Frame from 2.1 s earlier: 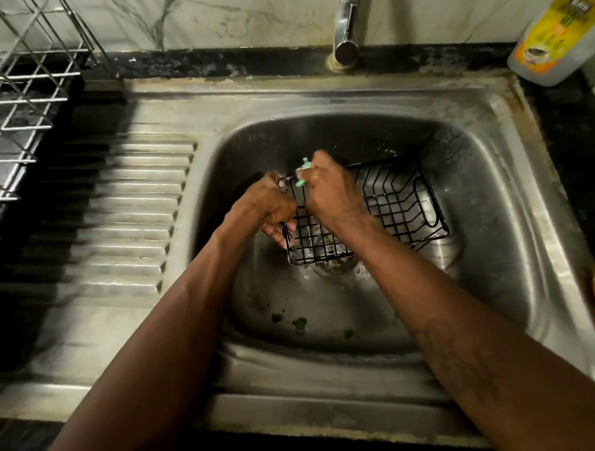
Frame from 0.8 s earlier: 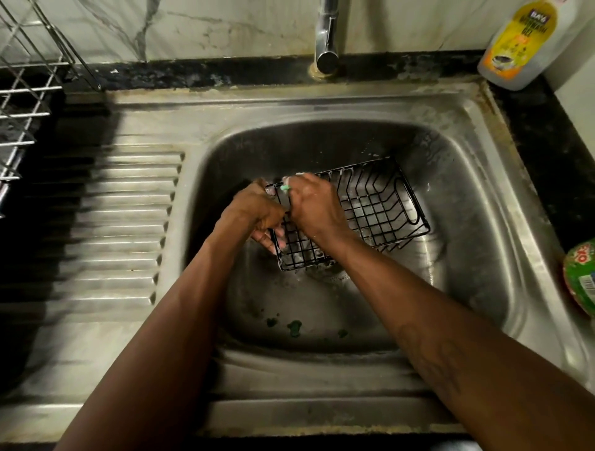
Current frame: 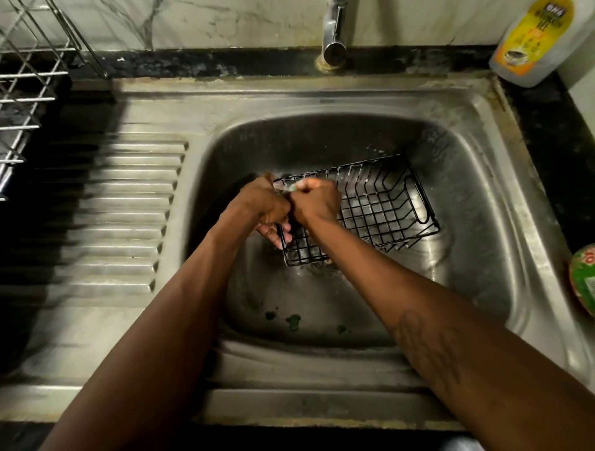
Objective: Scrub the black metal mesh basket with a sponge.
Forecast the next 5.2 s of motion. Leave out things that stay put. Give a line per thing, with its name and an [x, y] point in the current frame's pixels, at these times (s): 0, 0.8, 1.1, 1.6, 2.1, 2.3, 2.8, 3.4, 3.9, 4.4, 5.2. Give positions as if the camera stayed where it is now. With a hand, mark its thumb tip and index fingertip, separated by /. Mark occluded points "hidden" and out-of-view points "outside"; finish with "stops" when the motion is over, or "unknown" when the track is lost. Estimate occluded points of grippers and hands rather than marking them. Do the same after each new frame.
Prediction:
black wire mesh basket: [358, 210] [357, 208] [357, 210] [358, 209] [356, 210] [350, 209] [350, 212] [347, 210] [340, 216] [312, 232] [316, 236]
small green soapy sponge: [293, 188] [288, 191] [354, 189] [317, 194] [305, 206] [296, 244] [292, 239] [315, 248] [332, 202] [296, 220] [313, 190]
left hand: [285, 222]/[283, 195] [287, 223]/[284, 194] [288, 229]/[285, 188] [287, 227]/[285, 183] [278, 222]/[283, 180] [270, 222]/[281, 180] [272, 219]/[283, 183] [270, 221]/[279, 185] [266, 208]/[280, 190] [287, 188]/[277, 198] [279, 205]/[285, 202]
right hand: [291, 195]/[293, 189] [286, 197]/[290, 193] [361, 190]/[365, 186] [315, 198]/[316, 199] [305, 217]/[303, 216] [300, 254]/[292, 250] [291, 252]/[289, 241] [323, 248]/[313, 244] [338, 210]/[332, 200] [300, 214]/[297, 221] [352, 191]/[347, 190]

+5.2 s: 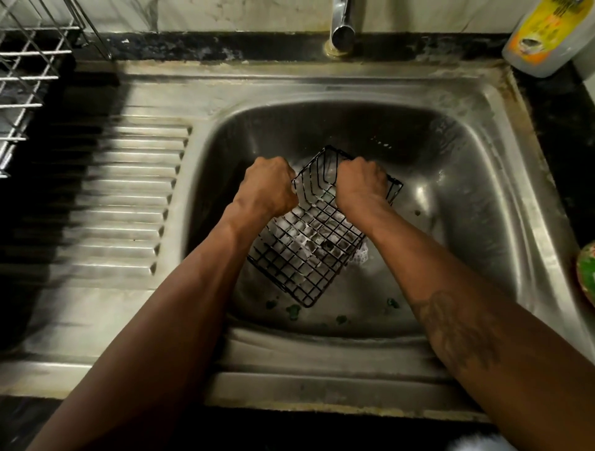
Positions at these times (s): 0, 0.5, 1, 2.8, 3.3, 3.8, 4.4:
black wire mesh basket: [319, 226] [315, 224] [327, 231] [345, 233] [345, 231] [356, 228] [369, 222]
small green soapy sponge: [316, 179] [328, 160] [298, 172] hidden hidden hidden [311, 171]
left hand: [282, 194]/[288, 191] [285, 188]/[274, 189] [287, 187]/[285, 194] [284, 189]/[280, 188] [283, 186]/[278, 186] [284, 188]/[281, 188] [291, 187]/[287, 189]
right hand: [356, 182]/[351, 181] [338, 162]/[337, 155] [296, 182]/[295, 176] unknown

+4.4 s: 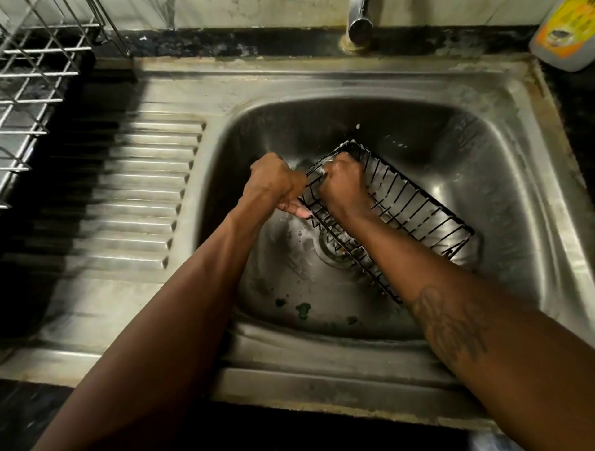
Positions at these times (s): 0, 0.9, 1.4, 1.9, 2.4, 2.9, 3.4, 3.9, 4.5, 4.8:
black wire mesh basket: [383, 221] [376, 217] [376, 212] [377, 205] [366, 208] [359, 204] [358, 187] [351, 195] [350, 190] [358, 179]
small green soapy sponge: [324, 168] [329, 172] [324, 174] [320, 175] [317, 178] [332, 183] [327, 154] [355, 152] [373, 134] [312, 174]
left hand: [303, 185]/[299, 187] [291, 170]/[289, 181] [297, 191]/[291, 189] [291, 198]/[284, 197] [309, 215]/[304, 200] [299, 233]/[280, 232] [300, 187]/[288, 201] [289, 207]/[280, 215] [282, 201]/[270, 213] [283, 199]/[271, 209]

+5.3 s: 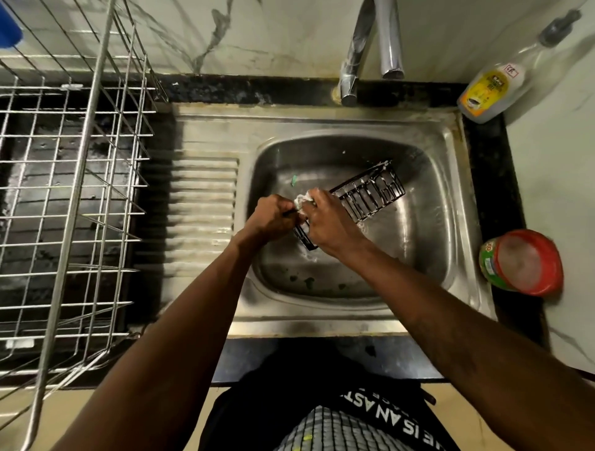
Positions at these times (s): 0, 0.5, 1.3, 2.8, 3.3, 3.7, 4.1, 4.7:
small green soapy sponge: [303, 200] [342, 177] [346, 189] [348, 212] [348, 211] [325, 196] [393, 161] [366, 199]
left hand: [298, 217]/[287, 225] [300, 218]/[293, 224] [301, 216]/[294, 225] [303, 215]/[297, 221] [305, 216]/[301, 220] [302, 215]/[300, 219] [304, 217]/[293, 223] [304, 215]/[299, 219]
right hand: [318, 216]/[308, 202] [354, 192]/[344, 175] [359, 192]/[349, 190] [368, 214]/[360, 203] [362, 215]/[354, 207] [342, 205]/[325, 194] [402, 173]/[397, 161] [383, 213]/[375, 197]

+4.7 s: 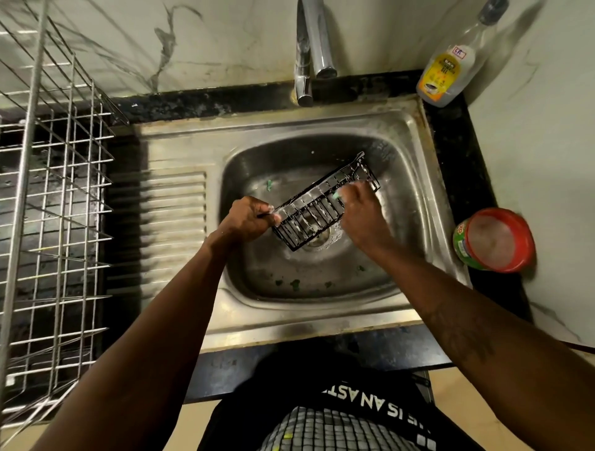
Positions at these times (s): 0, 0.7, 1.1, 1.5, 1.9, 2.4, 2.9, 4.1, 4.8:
black wire mesh basket: [326, 202] [325, 201] [325, 200] [328, 200] [334, 190] [328, 174] [317, 182] [313, 190] [315, 174]
small green soapy sponge: [337, 196] [307, 183] [322, 171] [362, 148] [364, 132] [324, 156] [299, 164] [331, 156] [277, 163]
left hand: [278, 220]/[274, 224] [276, 219]/[271, 225] [277, 218]/[270, 224] [330, 191]/[334, 181] [345, 141]/[334, 179] [292, 153]/[314, 181] [272, 158]/[297, 186] [267, 152]/[278, 166] [264, 155]/[277, 163]
right hand: [355, 208]/[346, 192] [331, 185]/[320, 178] [341, 173]/[331, 169] [368, 161]/[368, 146] [373, 135]/[368, 128] [331, 159]/[324, 148] [322, 165]/[305, 157] [345, 154]/[329, 152] [287, 173]/[272, 168]

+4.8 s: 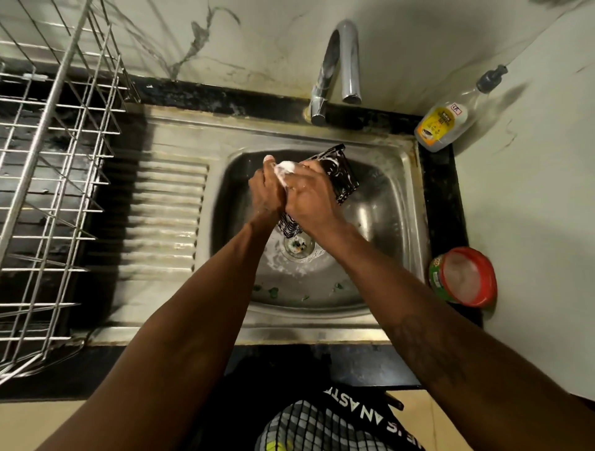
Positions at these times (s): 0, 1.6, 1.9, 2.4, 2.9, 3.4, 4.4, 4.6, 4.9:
black wire mesh basket: [316, 188] [316, 196] [318, 202] [320, 201] [322, 200] [316, 202] [333, 208] [330, 207] [332, 212]
small green soapy sponge: [284, 170] [326, 200] [340, 202] [358, 188] [367, 214] [331, 163] [348, 163] [330, 161] [306, 182]
left hand: [272, 161]/[282, 170] [279, 160]/[284, 183] [285, 160]/[286, 185] unknown
right hand: [292, 181]/[279, 174] [341, 205]/[327, 196] [360, 201]/[348, 192] [370, 194]/[363, 181] [375, 218]/[372, 205] [337, 171]/[329, 164] [344, 172]/[343, 163] [333, 171]/[328, 164] [307, 191]/[303, 192]

